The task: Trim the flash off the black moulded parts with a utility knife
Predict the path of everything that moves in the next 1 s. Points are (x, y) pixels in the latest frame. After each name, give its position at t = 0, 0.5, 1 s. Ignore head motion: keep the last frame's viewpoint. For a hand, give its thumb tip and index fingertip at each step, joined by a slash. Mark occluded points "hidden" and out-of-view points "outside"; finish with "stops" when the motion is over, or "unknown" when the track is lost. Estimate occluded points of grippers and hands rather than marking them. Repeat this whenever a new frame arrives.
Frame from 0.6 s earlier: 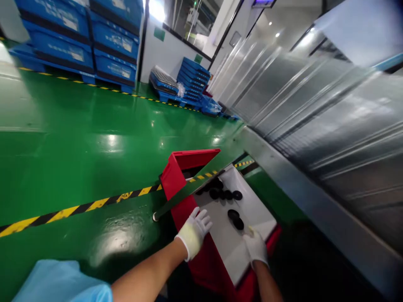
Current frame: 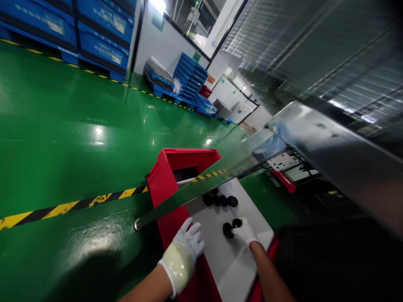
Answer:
black moulded part: (237, 223) (233, 202) (244, 209)
right hand: (233, 223)/(235, 221) (233, 200)/(236, 198) (237, 208)/(240, 213)

